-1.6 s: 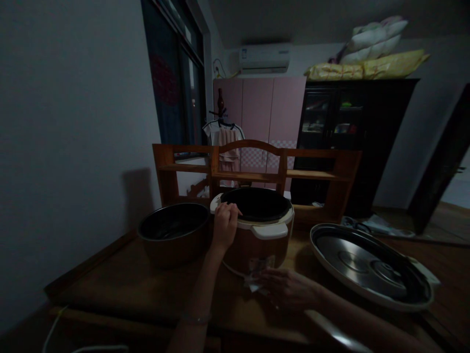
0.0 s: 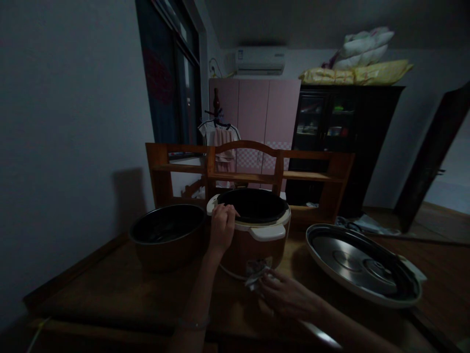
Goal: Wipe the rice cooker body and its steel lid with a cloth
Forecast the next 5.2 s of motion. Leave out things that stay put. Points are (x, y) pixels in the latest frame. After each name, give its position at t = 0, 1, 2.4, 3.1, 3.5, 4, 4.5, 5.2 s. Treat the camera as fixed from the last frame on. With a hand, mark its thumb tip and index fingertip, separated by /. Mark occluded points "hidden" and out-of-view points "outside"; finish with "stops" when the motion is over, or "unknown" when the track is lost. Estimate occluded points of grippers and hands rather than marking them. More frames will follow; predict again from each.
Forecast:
small white cloth: (257, 280) (270, 258) (264, 259) (264, 262) (252, 257) (272, 255) (254, 265) (246, 264)
right hand: (265, 296)/(254, 286) (280, 261)/(271, 252) (269, 259)/(267, 251) (269, 263)/(268, 255) (261, 254)/(256, 249) (276, 254)/(277, 245) (262, 262)/(257, 257) (254, 263)/(247, 256)

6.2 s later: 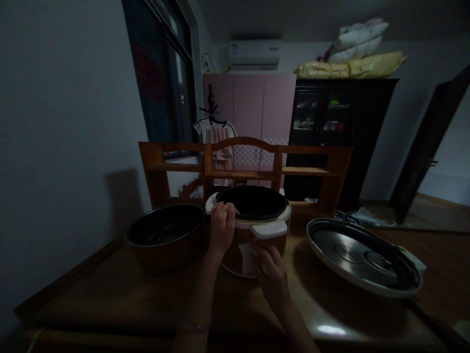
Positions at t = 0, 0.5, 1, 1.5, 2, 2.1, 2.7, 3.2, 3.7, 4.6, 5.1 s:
small white cloth: (249, 258) (271, 250) (273, 251) (265, 249) (266, 249) (266, 250) (284, 248) (269, 250) (268, 249) (234, 254) (233, 273)
right hand: (259, 257)/(251, 247) (275, 250)/(274, 243) (280, 247)/(281, 238) (266, 261)/(265, 244) (258, 272)/(253, 250) (258, 273)/(256, 249) (267, 261)/(285, 240) (254, 271)/(271, 244) (253, 272)/(271, 246) (224, 283)/(222, 260) (231, 299)/(228, 291)

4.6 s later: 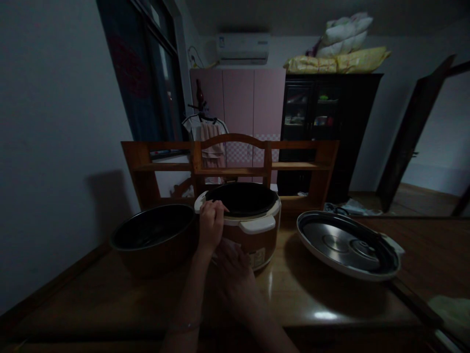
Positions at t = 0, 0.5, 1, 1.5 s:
small white cloth: (224, 251) (224, 270) (239, 271) (262, 247)
right hand: (213, 280)/(211, 258) (222, 295)/(219, 287) (246, 301)/(237, 277) (265, 267)/(260, 246)

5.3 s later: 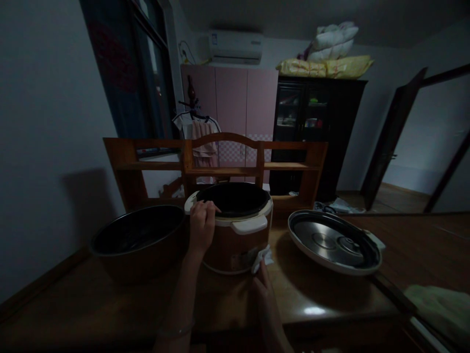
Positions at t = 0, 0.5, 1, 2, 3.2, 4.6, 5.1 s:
small white cloth: (262, 259) (265, 257) (267, 255) hidden (264, 255) (253, 248) (268, 240)

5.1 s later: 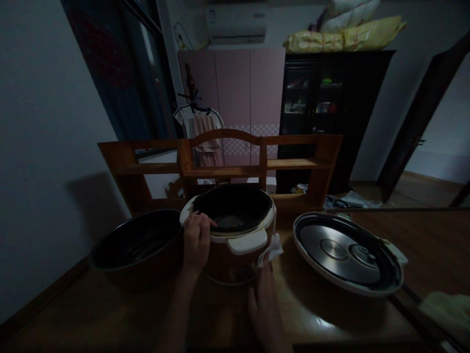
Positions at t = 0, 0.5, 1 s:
small white cloth: (269, 252) (255, 256) (269, 246)
right hand: (256, 287)/(265, 256) (249, 300)/(253, 261) (258, 283)/(266, 252)

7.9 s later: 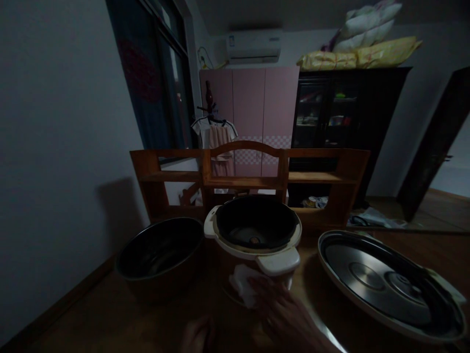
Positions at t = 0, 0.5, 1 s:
small white cloth: (245, 284) (239, 299) (225, 272)
right hand: (269, 315)/(248, 295) (249, 322)/(235, 303) (227, 293)/(221, 278)

